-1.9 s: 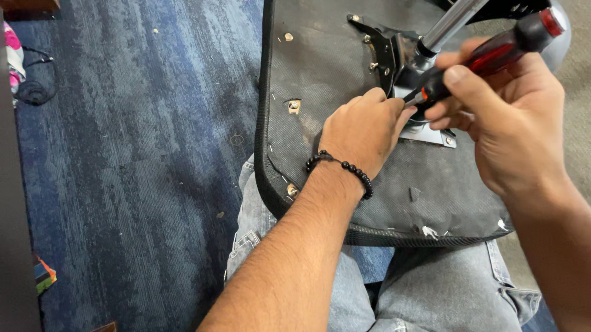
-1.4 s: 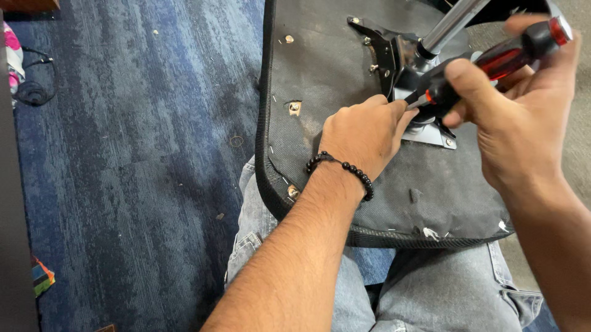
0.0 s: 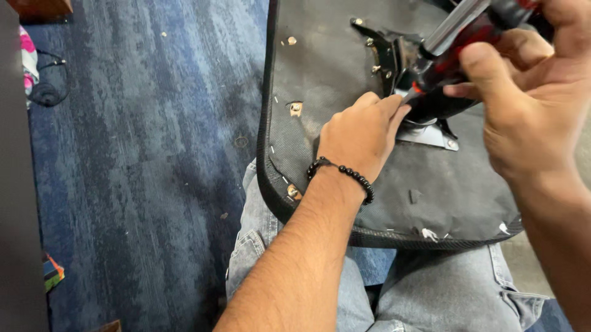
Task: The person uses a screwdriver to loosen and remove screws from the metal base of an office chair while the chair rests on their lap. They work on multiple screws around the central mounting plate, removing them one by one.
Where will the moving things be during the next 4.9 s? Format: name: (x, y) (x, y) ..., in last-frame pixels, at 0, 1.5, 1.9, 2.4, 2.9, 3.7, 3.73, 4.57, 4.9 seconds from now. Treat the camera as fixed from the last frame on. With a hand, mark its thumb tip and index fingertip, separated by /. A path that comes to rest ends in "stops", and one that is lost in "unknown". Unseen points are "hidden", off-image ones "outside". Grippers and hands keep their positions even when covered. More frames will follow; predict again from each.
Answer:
red and black screwdriver: (462, 48) (470, 56) (474, 57) (461, 56) (468, 63) (455, 54) (454, 57) (462, 73) (474, 83)
right hand: (475, 65)/(524, 11) (456, 52)/outside (468, 51)/(516, 17) (468, 64)/(524, 18) (465, 60)/(524, 21) (474, 67)/(522, 20) (471, 69)/(523, 18) (479, 83)/(513, 29) (482, 78)/(521, 39)

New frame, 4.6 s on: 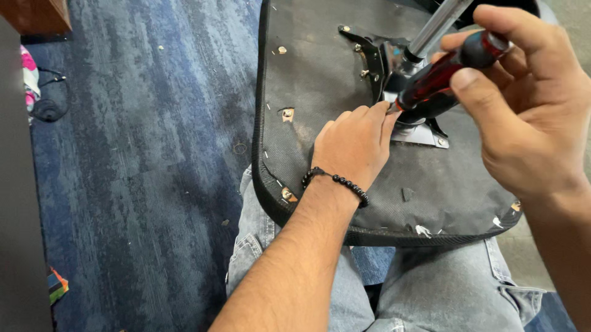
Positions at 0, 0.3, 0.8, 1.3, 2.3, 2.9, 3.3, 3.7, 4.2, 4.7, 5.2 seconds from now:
red and black screwdriver: (443, 74) (456, 83) (456, 82) (452, 84) (437, 79) (458, 95) (449, 88) (453, 95) (448, 73) (449, 84) (440, 72)
left hand: (394, 115)/(385, 108) (400, 118)/(391, 111) (400, 118)/(390, 112) (399, 120)/(392, 112) (403, 124)/(385, 109) (420, 105)/(407, 121) (422, 100)/(403, 118) (413, 102)/(405, 123) (422, 104)/(406, 101) (423, 107)/(404, 114) (418, 93)/(406, 113)
right hand: (460, 83)/(490, 30) (463, 78)/(498, 39) (467, 79)/(492, 42) (462, 95)/(475, 56) (449, 71)/(493, 39) (460, 68)/(461, 60) (459, 45)/(481, 54) (488, 33)/(473, 81) (516, 17)/(478, 60) (450, 40)/(477, 61) (490, 57)/(489, 18)

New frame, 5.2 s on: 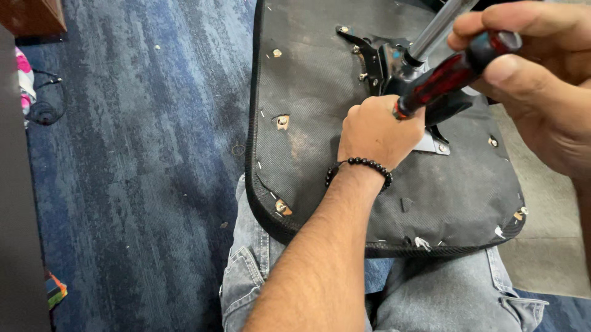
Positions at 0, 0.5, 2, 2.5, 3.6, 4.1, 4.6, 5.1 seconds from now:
red and black screwdriver: (445, 78) (449, 83) (436, 69) (444, 62) (456, 95) (434, 83) (437, 71) (434, 78)
left hand: (421, 98)/(408, 118) (415, 103)/(406, 117) (414, 98)/(403, 114) (418, 101)/(404, 104) (422, 106)/(407, 124) (417, 101)/(399, 105) (419, 96)/(404, 113) (420, 104)/(404, 106)
right hand: (499, 66)/(499, 26) (476, 63)/(504, 28) (437, 87)/(481, 17) (446, 70)/(497, 22) (466, 84)/(442, 50) outside/(471, 41) (528, 12)/(486, 39) (495, 18)/(458, 47)

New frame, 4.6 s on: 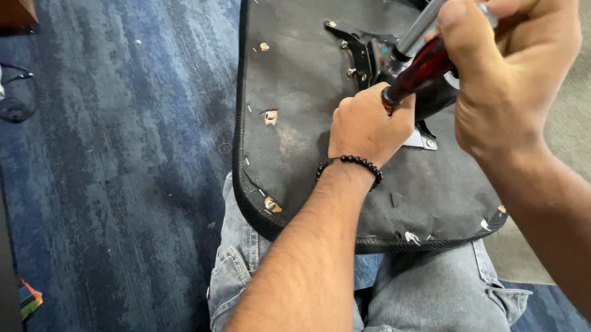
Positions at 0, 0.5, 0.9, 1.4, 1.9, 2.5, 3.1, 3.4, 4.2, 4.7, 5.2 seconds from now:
red and black screwdriver: (429, 65) (426, 72) (434, 88) (439, 70) (445, 85) (430, 77) (441, 66) (440, 66) (437, 64) (436, 86) (417, 79)
left hand: (411, 90)/(396, 109) (412, 99)/(396, 101) (407, 99)/(394, 111) (401, 89)/(396, 111) (402, 91)/(393, 110) (394, 87)/(392, 110) (403, 92)/(393, 109) (404, 91)/(393, 108) (405, 95)/(392, 107) (407, 101)/(396, 112) (412, 98)/(399, 111)
right hand: (522, 3)/(479, 32) (488, 10)/(451, 40) (433, 68)/(467, 51) (482, 60)/(457, 9) (455, 52)/(473, 47) (480, 75)/(480, 23) (441, 81)/(498, 29) (438, 89)/(505, 31) (424, 77)/(493, 28) (442, 41)/(466, 12) outside/(461, 41)

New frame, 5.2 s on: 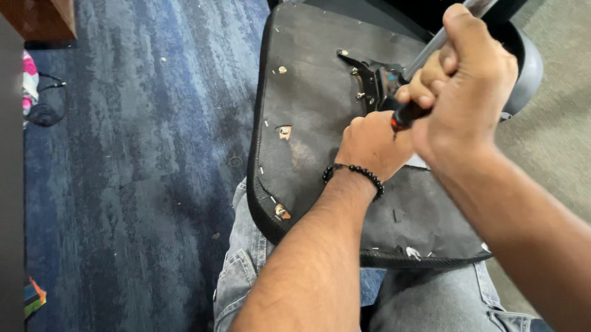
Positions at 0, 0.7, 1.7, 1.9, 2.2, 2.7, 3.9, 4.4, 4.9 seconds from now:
red and black screwdriver: (420, 103) (436, 92) (433, 90) (422, 86) (444, 103) (442, 90) (436, 90) (447, 110) (450, 111)
right hand: (466, 8)/(459, 72) (469, 20)/(460, 74) (441, 38)/(446, 66) (448, 21)/(431, 69) (518, 64)/(462, 90) (464, 39)/(452, 62) (438, 45)/(447, 50) (491, 58)/(475, 98) (527, 77)/(499, 91)

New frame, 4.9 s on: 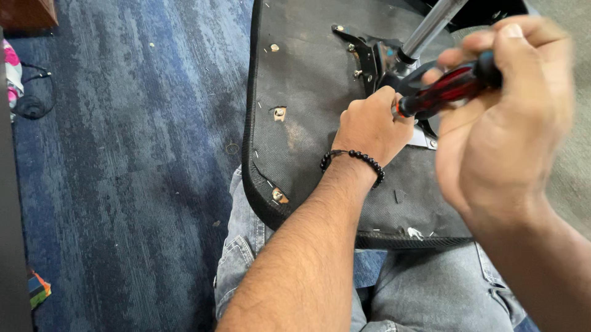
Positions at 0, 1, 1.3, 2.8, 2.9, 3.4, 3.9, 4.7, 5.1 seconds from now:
red and black screwdriver: (448, 89) (437, 54) (430, 71) (429, 65) (434, 61) (424, 75) (428, 73) (425, 67) (427, 43)
left hand: (408, 103)/(395, 110) (400, 82)/(392, 102) (405, 85)/(396, 103) (401, 87)/(393, 99) (399, 81)/(393, 100) (410, 92)/(396, 102) (411, 93)/(397, 102) (405, 93)/(394, 100) (401, 87)/(391, 99)
right hand: (531, 44)/(501, 62) outside/(485, 28) outside/(474, 46) outside/(508, 24) outside/(480, 28) outside/(497, 54) outside/(525, 19) outside/(513, 37) outside/(458, 3)

